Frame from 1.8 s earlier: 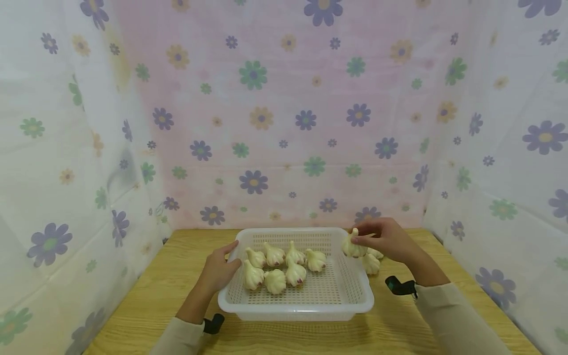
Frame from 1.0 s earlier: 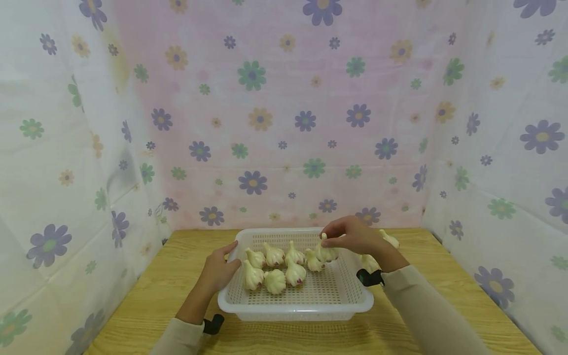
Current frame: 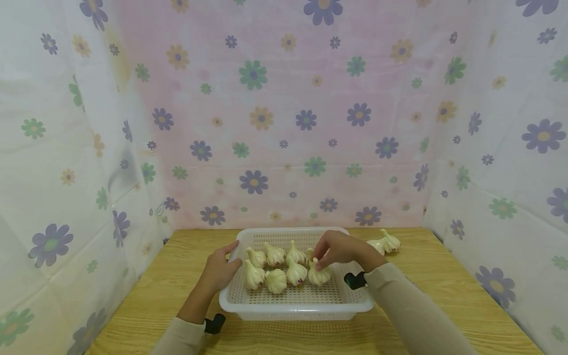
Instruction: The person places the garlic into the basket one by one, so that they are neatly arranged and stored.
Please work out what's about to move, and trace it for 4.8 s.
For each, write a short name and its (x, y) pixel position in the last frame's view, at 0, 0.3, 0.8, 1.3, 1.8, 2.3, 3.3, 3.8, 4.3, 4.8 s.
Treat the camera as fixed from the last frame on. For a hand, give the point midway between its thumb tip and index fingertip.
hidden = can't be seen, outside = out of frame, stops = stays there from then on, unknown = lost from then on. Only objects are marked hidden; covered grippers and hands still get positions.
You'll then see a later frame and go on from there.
right hand: (320, 265) (322, 268) (324, 271) (323, 269) (323, 267) (328, 254) (362, 235) (374, 241) (375, 253) (373, 257)

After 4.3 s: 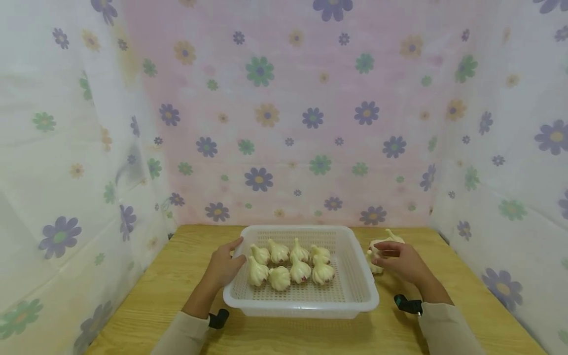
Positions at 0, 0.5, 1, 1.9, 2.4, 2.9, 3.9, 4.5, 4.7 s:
white garlic bulb: (375, 263) (375, 263) (374, 261) (375, 260) (376, 260) (376, 257) (376, 239) (356, 228) (347, 228)
right hand: (380, 253) (378, 258) (377, 260) (379, 262) (380, 261) (382, 257) (383, 240) (363, 231) (353, 232)

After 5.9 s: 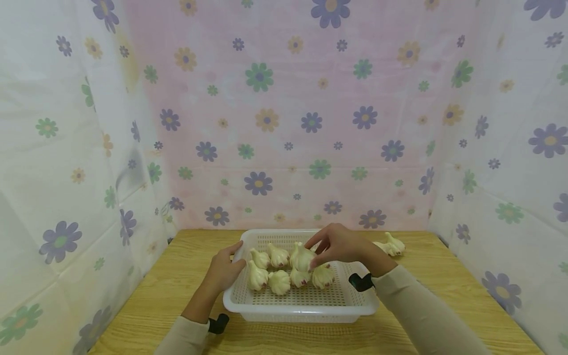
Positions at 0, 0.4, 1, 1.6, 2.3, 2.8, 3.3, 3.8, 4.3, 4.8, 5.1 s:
white garlic bulb: (303, 259) (295, 273) (282, 291) (278, 297) (270, 297) (264, 297) stops
right hand: (313, 259) (301, 271) (289, 288) (285, 296) (278, 300) (272, 296) (269, 297) (271, 292) (284, 271) (312, 241) (332, 229)

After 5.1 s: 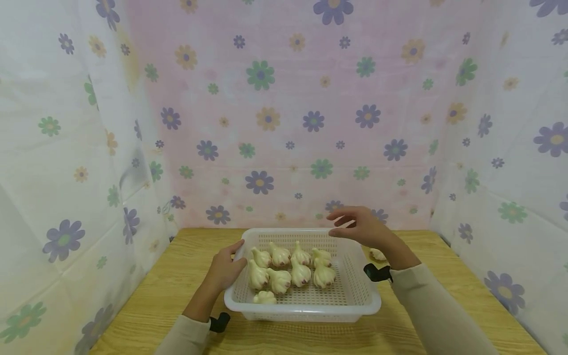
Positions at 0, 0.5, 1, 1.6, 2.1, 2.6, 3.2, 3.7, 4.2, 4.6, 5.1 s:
white garlic bulb: (379, 254) (379, 254) (379, 254) (379, 254) (380, 251) (380, 256) (386, 258) (386, 260) (386, 259) (386, 253) (387, 244)
right hand: (334, 228) (364, 224) (386, 233) (392, 241) (388, 246) (391, 247) (396, 245) (392, 250) (391, 257) (392, 253) (391, 243)

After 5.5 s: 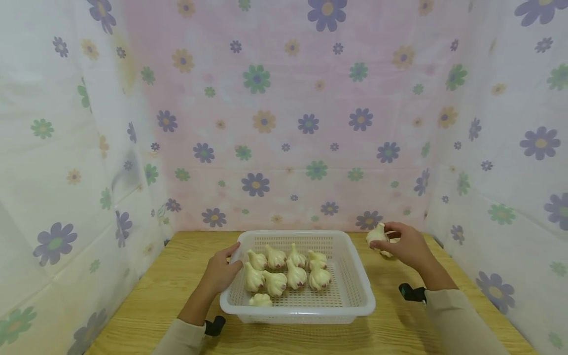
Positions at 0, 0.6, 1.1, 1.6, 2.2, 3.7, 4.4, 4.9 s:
white garlic bulb: (377, 237) (363, 231) (346, 231) (332, 238) (314, 252) (289, 296) (282, 297) (278, 298)
right hand: (383, 235) (367, 233) (348, 234) (334, 238) (319, 249) (296, 297) (293, 299) (286, 300)

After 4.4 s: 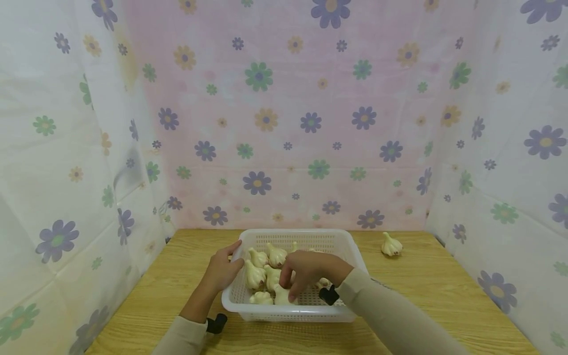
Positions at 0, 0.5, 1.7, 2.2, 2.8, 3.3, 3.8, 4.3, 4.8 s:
right hand: (295, 298) (288, 299) (295, 281) (315, 254) (360, 222) (380, 226) (385, 241) (390, 247) (384, 246)

